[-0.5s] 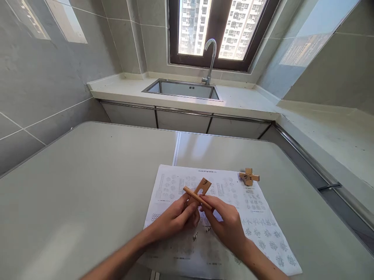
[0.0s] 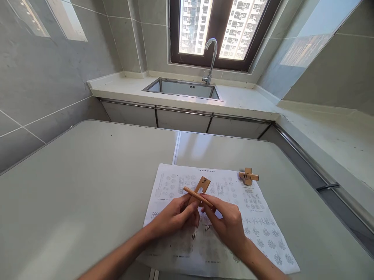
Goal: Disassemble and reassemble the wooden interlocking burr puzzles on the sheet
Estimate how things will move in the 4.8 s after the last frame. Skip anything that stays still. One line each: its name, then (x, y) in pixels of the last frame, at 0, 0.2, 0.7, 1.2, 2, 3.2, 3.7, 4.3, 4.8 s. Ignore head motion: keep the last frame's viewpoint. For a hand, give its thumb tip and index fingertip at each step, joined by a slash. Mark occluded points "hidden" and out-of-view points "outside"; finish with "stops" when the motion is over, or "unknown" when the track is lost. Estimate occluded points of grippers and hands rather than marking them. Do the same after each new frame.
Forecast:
notched wooden puzzle piece marked 3: (198, 192) (199, 193) (190, 181) (189, 181) (190, 181) (192, 184) (192, 186) (194, 188) (201, 200)
slotted wooden puzzle bar: (198, 197) (199, 197) (191, 186) (189, 185) (190, 185) (193, 190) (193, 192) (194, 195) (199, 204)
notched wooden puzzle piece: (192, 216) (192, 216) (192, 216) (192, 214) (197, 206) (210, 188) (208, 189) (206, 190) (201, 210)
left hand: (201, 203)/(204, 211) (201, 203)/(201, 214) (191, 190)/(195, 199) (191, 190)/(195, 198) (192, 191)/(193, 202) (197, 195)/(200, 203) (200, 198)/(203, 202) (200, 200)/(206, 197) (204, 212)/(208, 223)
right hand: (207, 205)/(199, 198) (207, 205)/(200, 198) (200, 205)/(202, 192) (198, 213)/(196, 196) (196, 217)/(198, 190) (210, 198)/(216, 177) (221, 194)/(209, 182) (217, 198)/(206, 183) (205, 220)/(202, 190)

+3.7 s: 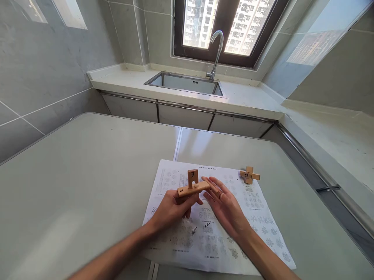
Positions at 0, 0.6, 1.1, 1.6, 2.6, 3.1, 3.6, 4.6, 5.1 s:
notched wooden puzzle piece marked 3: (193, 183) (195, 185) (201, 196) (206, 193) (234, 174) (233, 171) (232, 171) (203, 202) (203, 201)
slotted wooden puzzle bar: (193, 189) (194, 191) (200, 200) (205, 194) (232, 175) (232, 173) (232, 174) (202, 199) (203, 200)
notched wooden puzzle piece: (212, 187) (210, 187) (204, 206) (208, 198) (237, 179) (230, 173) (228, 173) (201, 198) (202, 196)
left hand: (201, 195)/(203, 199) (201, 197)/(207, 194) (205, 209)/(208, 219) (204, 208)/(200, 222) (203, 214)/(205, 218) (202, 214)/(205, 218) (202, 215)/(205, 218) (207, 228)/(199, 185) (206, 226)/(201, 187)
right hand: (222, 192)/(209, 179) (218, 196)/(207, 180) (205, 217)/(203, 187) (214, 202)/(209, 182) (226, 179)/(239, 170) (229, 178)/(240, 168) (233, 177)/(234, 178) (211, 199)/(210, 199) (211, 200)/(211, 201)

